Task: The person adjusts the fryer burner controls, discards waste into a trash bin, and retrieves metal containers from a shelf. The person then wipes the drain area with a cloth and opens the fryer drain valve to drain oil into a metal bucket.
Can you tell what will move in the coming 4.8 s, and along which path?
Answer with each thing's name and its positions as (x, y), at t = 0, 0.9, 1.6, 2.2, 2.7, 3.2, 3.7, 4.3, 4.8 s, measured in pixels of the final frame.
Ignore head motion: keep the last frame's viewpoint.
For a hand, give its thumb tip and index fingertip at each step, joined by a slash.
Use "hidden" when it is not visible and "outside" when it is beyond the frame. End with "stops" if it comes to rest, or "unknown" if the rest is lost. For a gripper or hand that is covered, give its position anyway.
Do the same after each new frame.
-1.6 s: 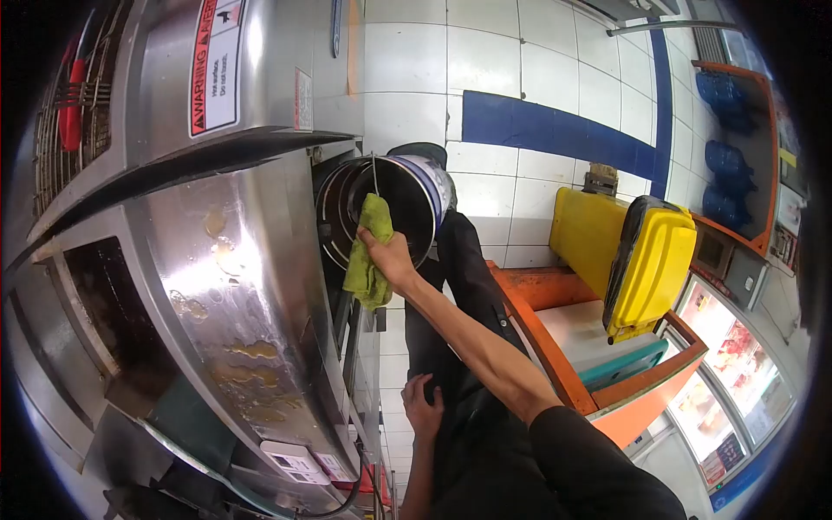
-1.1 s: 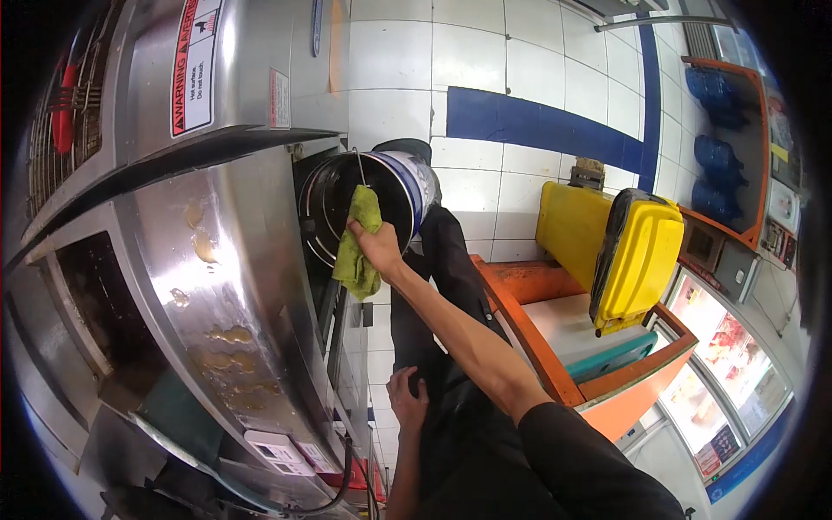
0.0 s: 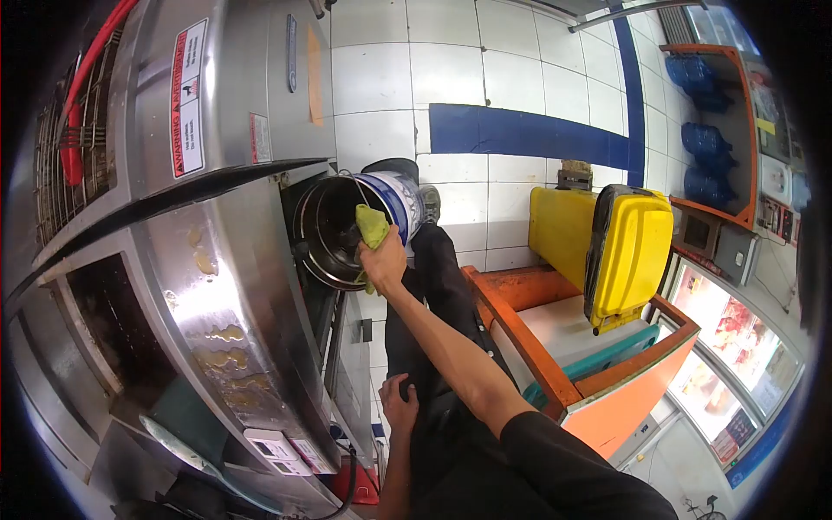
green cloth: (372, 230) (371, 241) (364, 238) (392, 234) (396, 233) (400, 235) (406, 231) stops
left hand: (411, 387)/(405, 376) (345, 314)/(325, 307) (316, 282)/(296, 289) (323, 283)/(293, 284) (326, 285)/(296, 277) (326, 282)/(303, 272) (329, 279)/(306, 269) (328, 280)/(306, 271) (313, 272)/(290, 278)
right hand: (363, 242)/(387, 234) (369, 244)/(395, 223) (361, 243)/(386, 227) (386, 232)/(413, 219) (392, 233)/(419, 222) (395, 233)/(422, 223) (404, 232)/(428, 222) (406, 229)/(430, 218) (412, 226)/(431, 218)

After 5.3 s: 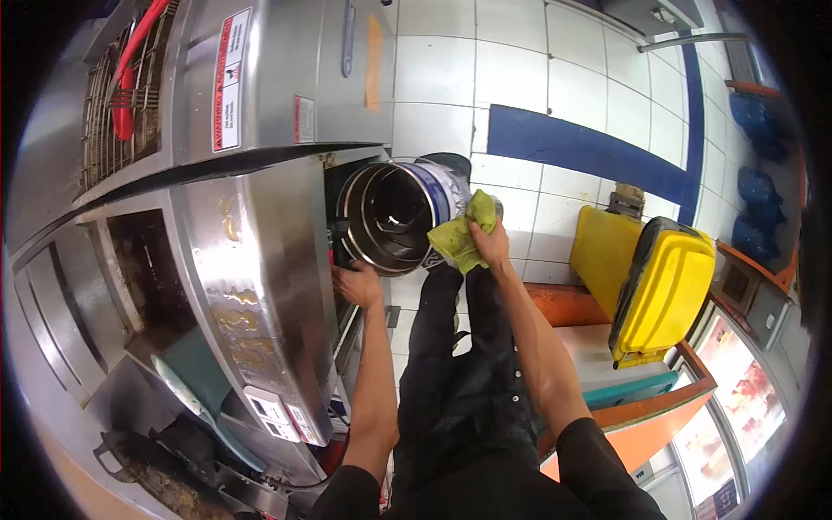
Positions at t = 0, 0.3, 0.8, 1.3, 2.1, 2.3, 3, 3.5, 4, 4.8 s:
green cloth: (463, 234) (470, 250) (498, 291) (491, 289) (458, 235) (437, 222) (427, 215) (423, 218) (431, 228) (421, 223)
left hand: (351, 261)/(325, 262) (349, 261)/(324, 263) (340, 255)/(331, 266) (342, 257)/(332, 266) (424, 349)/(420, 338) (427, 358)/(423, 347) stops
right hand: (470, 223)/(484, 219) (475, 241)/(489, 238) (509, 282)/(514, 277) (501, 281)/(508, 274) (454, 229)/(467, 222) (433, 232)/(455, 223) (429, 232)/(446, 217) (429, 233)/(441, 216) (430, 231)/(447, 220) (425, 237)/(440, 220)

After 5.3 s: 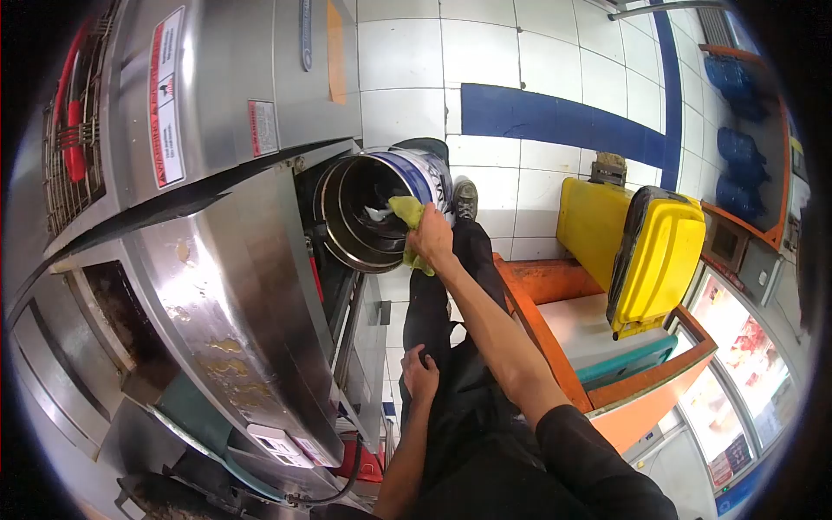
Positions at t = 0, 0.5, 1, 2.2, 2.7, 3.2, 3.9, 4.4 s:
green cloth: (408, 221) (405, 224) (409, 230) (411, 240) (410, 240) (408, 241) (439, 261) (572, 403)
left hand: (428, 357)/(421, 346) (428, 359)/(422, 348) (428, 361)/(421, 351) (429, 347)/(424, 335) (413, 342)/(408, 330) (419, 336)/(414, 324) (368, 291)/(355, 282) (342, 280)/(319, 286)
right hand: (413, 233)/(426, 214) (409, 235)/(423, 218) (413, 234)/(425, 218) (415, 237)/(428, 222) (412, 236)/(426, 221) (412, 234)/(424, 221) (437, 249)/(454, 238) (579, 394)/(587, 382)

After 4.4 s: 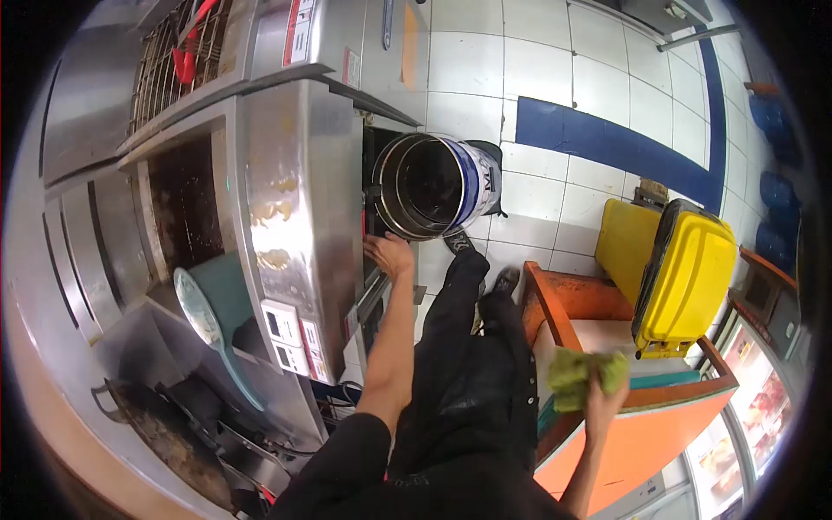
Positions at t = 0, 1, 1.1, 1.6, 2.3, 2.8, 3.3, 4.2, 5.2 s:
green cloth: (584, 378) (620, 399) (620, 400) (620, 398) (621, 398) (622, 402) (621, 401) (621, 406) (523, 496)
red drain valve handle: (364, 229) (360, 224) (360, 224) (363, 223) (371, 220) (373, 226) (376, 226) (388, 241) (373, 307)
left hand: (386, 232)/(363, 235) (365, 223)/(357, 230) (366, 221)/(360, 230) (369, 220)/(368, 232) (377, 217)/(379, 230) (385, 230)/(377, 238) (389, 226)/(383, 237) (394, 243)/(393, 238) (426, 430)/(426, 421)
right hand: (591, 367)/(601, 357) (639, 401)/(644, 396) (639, 401)/(643, 396) (638, 401)/(642, 397) (637, 401)/(643, 396) (640, 402)/(644, 397) (639, 402)/(646, 398) (638, 407)/(651, 397) (543, 500)/(557, 492)

